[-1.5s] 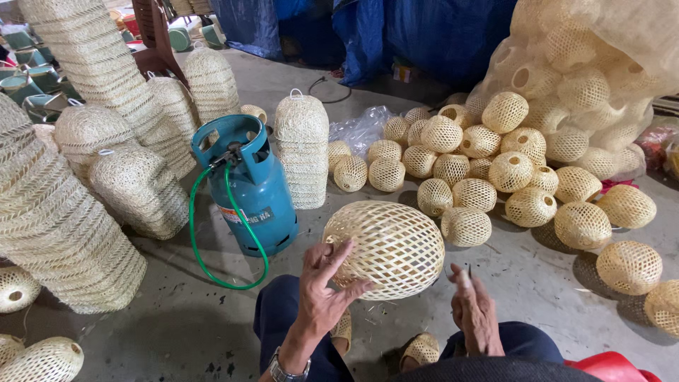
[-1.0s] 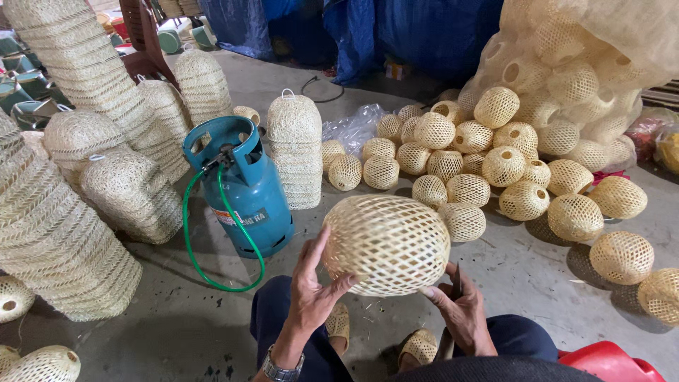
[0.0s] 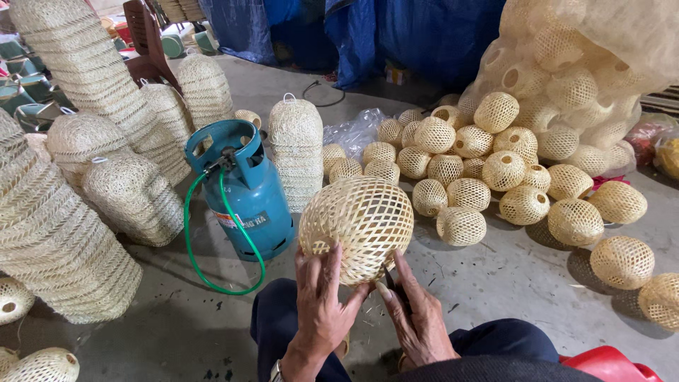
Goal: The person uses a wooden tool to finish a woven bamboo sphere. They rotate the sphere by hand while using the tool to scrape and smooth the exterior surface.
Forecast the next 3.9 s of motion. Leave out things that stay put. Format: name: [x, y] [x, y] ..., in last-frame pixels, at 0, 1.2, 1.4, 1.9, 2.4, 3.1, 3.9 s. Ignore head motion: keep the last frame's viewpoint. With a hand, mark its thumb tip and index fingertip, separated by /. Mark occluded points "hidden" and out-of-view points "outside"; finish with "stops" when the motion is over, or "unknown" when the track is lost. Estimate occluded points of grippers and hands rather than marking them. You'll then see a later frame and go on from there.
woven bamboo sphere: [356, 228] [340, 243] [340, 249] [345, 235] [365, 235] [368, 240] [368, 246]
knife with wooden handle: [404, 302] [424, 328] [447, 327] [420, 303] [416, 299] [425, 297] hidden
left hand: [368, 285]/[334, 240] [375, 289]/[349, 242] [370, 290]/[347, 241] [367, 282]/[337, 235] [376, 293]/[349, 248] [380, 304]/[355, 257] [372, 314]/[362, 258]
right hand: [387, 294]/[399, 251] [388, 292]/[390, 262] [394, 295]/[387, 263] [406, 285]/[403, 262] [390, 299]/[398, 265] [397, 282]/[396, 266] [400, 289]/[399, 264]

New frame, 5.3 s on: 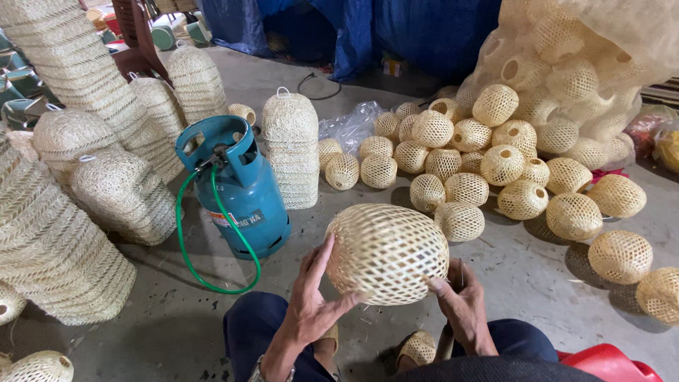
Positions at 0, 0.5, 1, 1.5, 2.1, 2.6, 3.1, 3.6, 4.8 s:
woven bamboo sphere: [387, 255] [378, 265] [381, 267] [379, 261] [374, 261] [372, 264] [376, 268] [372, 267] [368, 255]
left hand: [362, 296]/[328, 236] [343, 282]/[322, 238] [345, 288]/[323, 243] [338, 292]/[319, 243] [329, 287]/[318, 242] [317, 271]/[324, 258] [319, 279]/[346, 275] [311, 275]/[334, 262] [332, 284]/[309, 236]
right hand: [430, 279]/[437, 263] [442, 274]/[428, 264] [440, 270]/[428, 259] [432, 282]/[432, 257] [419, 304]/[425, 269] [420, 304]/[433, 264] [426, 295]/[438, 263] [451, 288]/[444, 267] [442, 272]/[435, 257]

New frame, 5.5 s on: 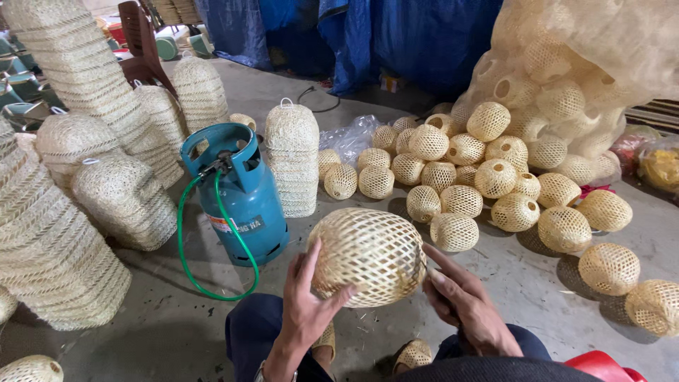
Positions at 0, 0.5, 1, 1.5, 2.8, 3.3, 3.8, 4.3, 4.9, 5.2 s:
woven bamboo sphere: [367, 257] [356, 251] [353, 256] [347, 249] [346, 250] [343, 253] [353, 256] [353, 245] stops
knife with wooden handle: hidden hidden hidden [438, 282] [426, 306] [419, 326] hidden hidden [432, 314] [449, 314]
left hand: [356, 292]/[315, 239] [366, 305]/[322, 256] [351, 294]/[304, 249] [362, 302]/[318, 256] [366, 305]/[323, 269] [362, 300]/[315, 259] [343, 280]/[302, 237] [355, 286]/[307, 237] [368, 299]/[324, 261] [358, 294]/[308, 252]
right hand: [437, 274]/[428, 247] [420, 268]/[414, 248] [449, 273]/[449, 251] [414, 274]/[427, 229] [424, 260]/[412, 233] [404, 290]/[388, 274] [428, 339]/[408, 320] [429, 297]/[426, 267] [420, 259]/[415, 233] [441, 255]/[437, 236]

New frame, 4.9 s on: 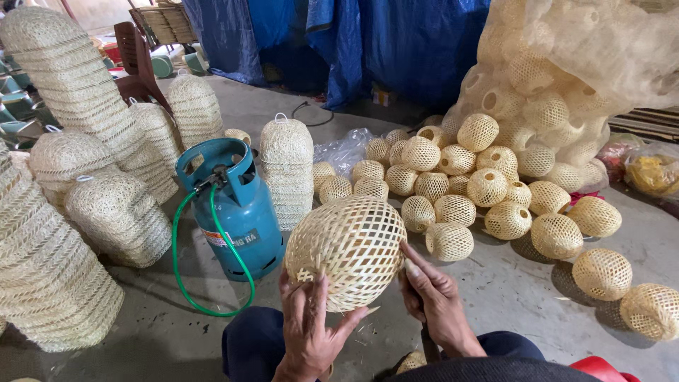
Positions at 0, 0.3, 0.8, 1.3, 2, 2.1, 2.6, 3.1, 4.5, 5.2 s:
woven bamboo sphere: [346, 253] [343, 256] [348, 259] [343, 256] [343, 249] [344, 248] [341, 249] [339, 250] [332, 260] [358, 254]
knife with wooden handle: [428, 324] [445, 323] [499, 292] [461, 338] [416, 328] [412, 323] [402, 309] [397, 309] [416, 332] [414, 349]
left hand: [364, 309]/[320, 272] [354, 305]/[304, 264] [347, 300]/[306, 244] [345, 295]/[306, 242] [350, 298]/[309, 248] [354, 298]/[313, 248] [359, 303]/[321, 253] stops
right hand: [414, 269]/[409, 243] [435, 264]/[430, 245] [415, 274]/[410, 230] [385, 345]/[363, 333] [386, 327]/[389, 277] [388, 316]/[398, 269] [382, 306]/[396, 256] [375, 302]/[387, 254] [360, 303]/[354, 269] [352, 344]/[342, 314]

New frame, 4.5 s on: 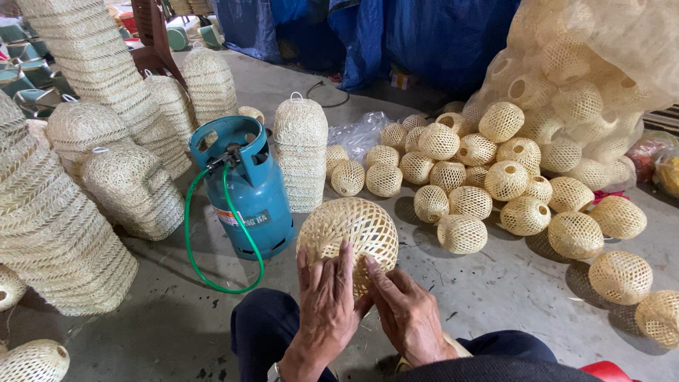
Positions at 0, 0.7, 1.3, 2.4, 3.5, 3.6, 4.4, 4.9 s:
woven bamboo sphere: [347, 246] [373, 242] [368, 248] [356, 254] [367, 263] [366, 260] stops
knife with wooden handle: [430, 325] [426, 342] [466, 299] [468, 315] hidden hidden [482, 309] [464, 325]
left hand: [375, 291]/[341, 238] [374, 292]/[340, 243] [375, 295]/[331, 236] [371, 309]/[353, 238] [378, 318]/[369, 239] [380, 315]/[366, 236] [380, 312]/[371, 234] [379, 309]/[357, 227]
right hand: [373, 291]/[368, 257] [362, 331]/[354, 302] [453, 274]/[452, 272] [406, 297]/[400, 253] [425, 261]/[422, 235] [426, 271]/[420, 245] [401, 298]/[376, 266] [463, 257]/[453, 241]

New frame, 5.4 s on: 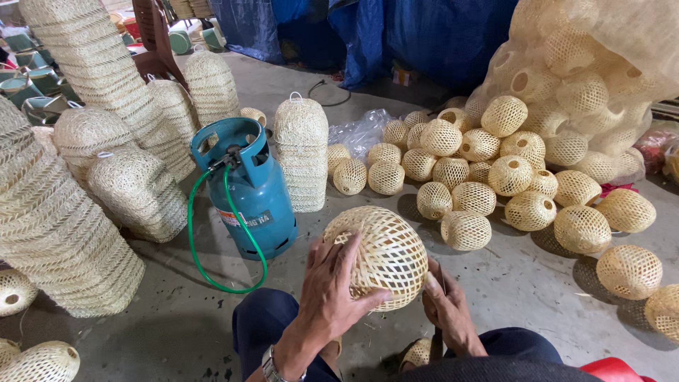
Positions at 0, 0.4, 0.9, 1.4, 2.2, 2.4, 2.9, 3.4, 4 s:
woven bamboo sphere: [375, 258] [363, 250] [366, 253] [367, 253] [371, 245] [370, 248] [373, 253] stops
knife with wooden handle: [438, 329] [455, 322] [486, 310] [470, 319] [453, 328] [488, 323] [492, 305] [483, 314] [486, 320]
left hand: [390, 301]/[357, 229] [381, 310]/[370, 239] [382, 315]/[381, 241] [385, 311]/[372, 235] [392, 307]/[368, 239] [387, 306]/[372, 236] [387, 313]/[380, 238] stops
right hand: [430, 275]/[422, 258] [436, 277]/[432, 253] [404, 298]/[400, 249] [429, 270]/[425, 242] [449, 263]/[433, 251] [429, 290]/[426, 256] [411, 297]/[403, 248] [416, 283]/[402, 259] [425, 294]/[429, 248]

